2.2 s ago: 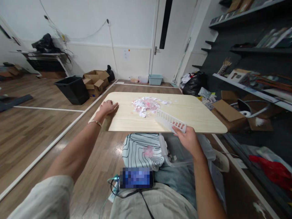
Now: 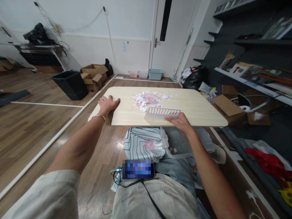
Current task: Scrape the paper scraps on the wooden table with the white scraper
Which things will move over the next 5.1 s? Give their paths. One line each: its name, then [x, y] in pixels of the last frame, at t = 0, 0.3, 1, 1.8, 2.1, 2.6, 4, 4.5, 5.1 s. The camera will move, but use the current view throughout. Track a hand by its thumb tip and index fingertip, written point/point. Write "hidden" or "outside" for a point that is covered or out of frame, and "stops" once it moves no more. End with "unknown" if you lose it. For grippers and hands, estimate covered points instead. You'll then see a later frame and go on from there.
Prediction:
white slotted plastic scraper: [162, 114] [162, 116] [170, 103] [170, 104] [169, 108] [169, 109] [174, 105] stops
right hand: [162, 117]/[165, 117] [162, 120]/[163, 118] [175, 105]/[175, 108] [173, 109]/[175, 113] [174, 110]/[174, 108] [173, 113]/[174, 112] [177, 109]/[180, 104] [179, 110]/[181, 105] [176, 109]/[178, 107]

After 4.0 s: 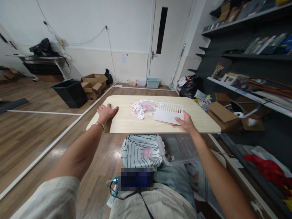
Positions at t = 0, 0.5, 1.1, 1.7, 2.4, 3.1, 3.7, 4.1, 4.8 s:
white slotted plastic scraper: [169, 113] [171, 112] [170, 114] [169, 114] [169, 116] [169, 115] [169, 119] [168, 118] [152, 122]
right hand: [172, 117]/[175, 113] [175, 118]/[177, 113] [172, 117]/[174, 115] [172, 118]/[174, 116] [175, 119]/[175, 118] [175, 118]/[176, 116] [174, 120]/[175, 121] [174, 120]/[175, 121] [155, 123]/[159, 126]

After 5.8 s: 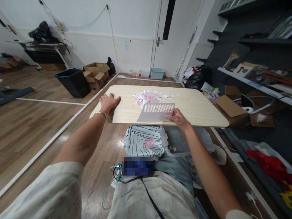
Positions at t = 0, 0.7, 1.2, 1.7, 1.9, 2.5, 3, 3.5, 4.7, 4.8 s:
white slotted plastic scraper: [156, 112] [160, 107] [157, 109] [160, 103] [168, 104] [169, 106] [169, 107] [170, 109] stops
right hand: [162, 116]/[162, 116] [163, 111]/[164, 111] [161, 114]/[163, 113] [164, 111]/[165, 109] [170, 110]/[172, 107] [174, 110]/[174, 108] [172, 110]/[173, 109] [174, 110]/[176, 109] stops

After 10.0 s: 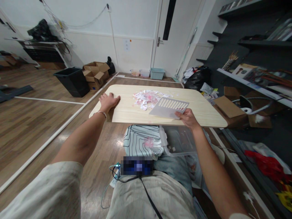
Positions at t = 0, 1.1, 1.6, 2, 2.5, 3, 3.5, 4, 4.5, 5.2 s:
white slotted plastic scraper: [169, 108] [165, 113] [164, 115] [167, 110] [168, 111] [172, 102] [166, 109] [155, 110] [150, 112] [149, 115]
right hand: [174, 113]/[174, 112] [170, 116]/[169, 115] [171, 118]/[169, 116] [173, 112]/[171, 111] [174, 112]/[173, 113] [177, 108]/[175, 106] [171, 112]/[169, 112] [160, 114]/[159, 114] [156, 115]/[155, 115] [156, 119]/[155, 116]

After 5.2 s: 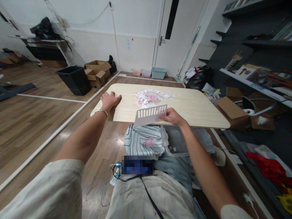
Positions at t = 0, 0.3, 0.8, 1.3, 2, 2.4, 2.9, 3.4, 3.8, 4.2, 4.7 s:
white slotted plastic scraper: [151, 115] [160, 108] [185, 103] [184, 110] [187, 114] [185, 110] [192, 117] [184, 109] [181, 110] [191, 103] [183, 102]
right hand: [158, 118]/[156, 116] [166, 113]/[165, 111] [187, 107]/[190, 106] [189, 113]/[192, 110] [191, 115]/[197, 114] [191, 113]/[194, 111] [192, 110]/[198, 114] [189, 111]/[192, 109] [188, 105]/[193, 112] [198, 100]/[198, 106] [187, 100]/[190, 103]

